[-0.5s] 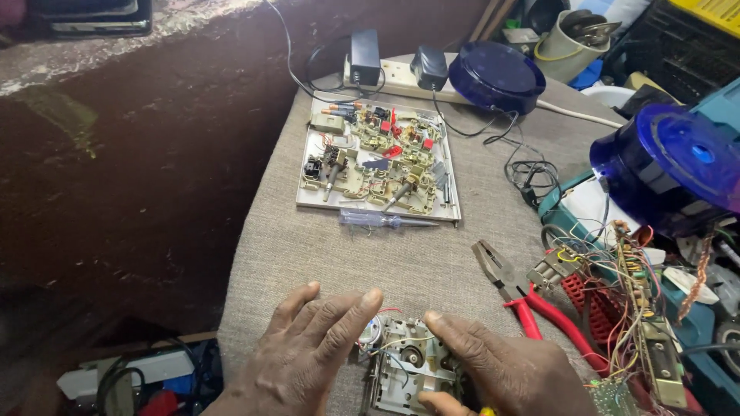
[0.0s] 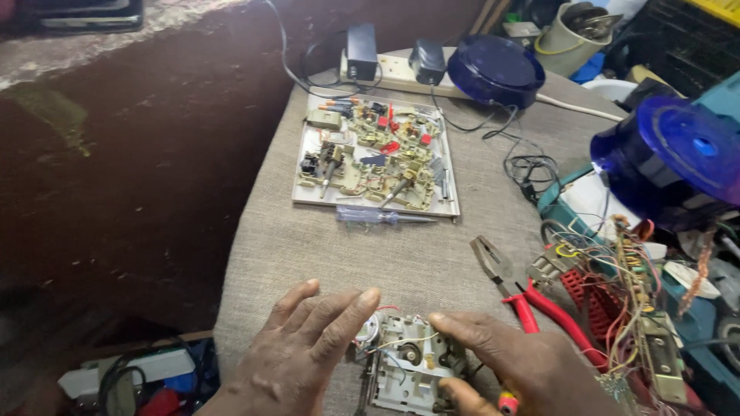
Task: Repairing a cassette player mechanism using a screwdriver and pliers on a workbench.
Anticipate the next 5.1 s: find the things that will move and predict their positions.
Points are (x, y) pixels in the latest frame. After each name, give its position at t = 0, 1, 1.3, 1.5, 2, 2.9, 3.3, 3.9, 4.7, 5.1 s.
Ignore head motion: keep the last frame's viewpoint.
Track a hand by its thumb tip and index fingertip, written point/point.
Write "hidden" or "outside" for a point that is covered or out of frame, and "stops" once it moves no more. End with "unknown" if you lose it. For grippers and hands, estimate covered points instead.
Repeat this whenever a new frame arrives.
red and yellow screwdriver: (508, 403) (493, 403) (495, 401) (499, 397) (500, 385) (506, 397) (499, 399) (496, 398) (504, 390) (485, 396)
right hand: (450, 383)/(436, 319) (446, 379)/(440, 305) (451, 377)/(444, 300) (452, 376)/(446, 295) (451, 375)/(445, 288) (448, 376)/(437, 305) (446, 375)/(436, 303) (448, 374)/(436, 306) (446, 379)/(434, 303) (430, 394)/(427, 304)

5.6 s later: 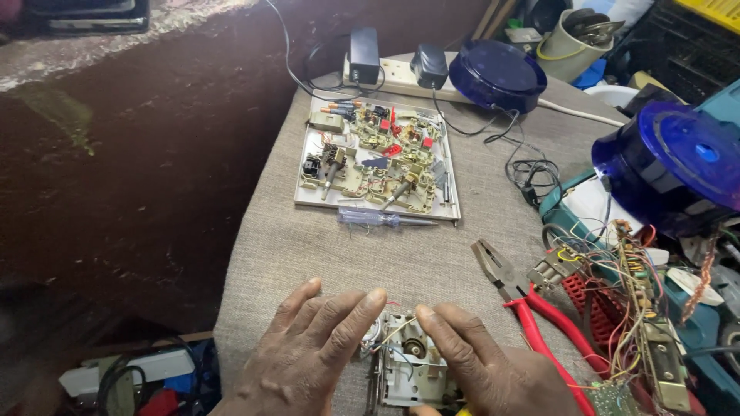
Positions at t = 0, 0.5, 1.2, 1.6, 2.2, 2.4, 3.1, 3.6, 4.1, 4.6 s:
metal cassette player mechanism: (410, 359) (414, 359) (413, 343) (417, 336) (417, 312) (415, 310) (424, 310) (426, 310) (430, 317) (430, 319)
red and yellow screwdriver: (465, 411) (471, 405) (595, 369) (566, 338) (520, 302) (543, 308) (514, 336) (497, 344) (497, 345) (505, 351)
left hand: (384, 411)/(375, 295) outside/(378, 295) (380, 386)/(370, 283) (383, 403)/(375, 278) (396, 349)/(372, 264) (389, 342)/(371, 264) (414, 410)/(384, 261) (417, 411)/(386, 263) (418, 411)/(392, 260) outside/(396, 266)
right hand: (417, 406)/(425, 313) (423, 393)/(421, 315) (529, 348)/(522, 292) (504, 324)/(499, 302) (497, 301)/(496, 305) (518, 308)/(513, 325) (502, 336)/(484, 325) (474, 347)/(453, 338) (468, 343)/(445, 345) (489, 352)/(460, 373)

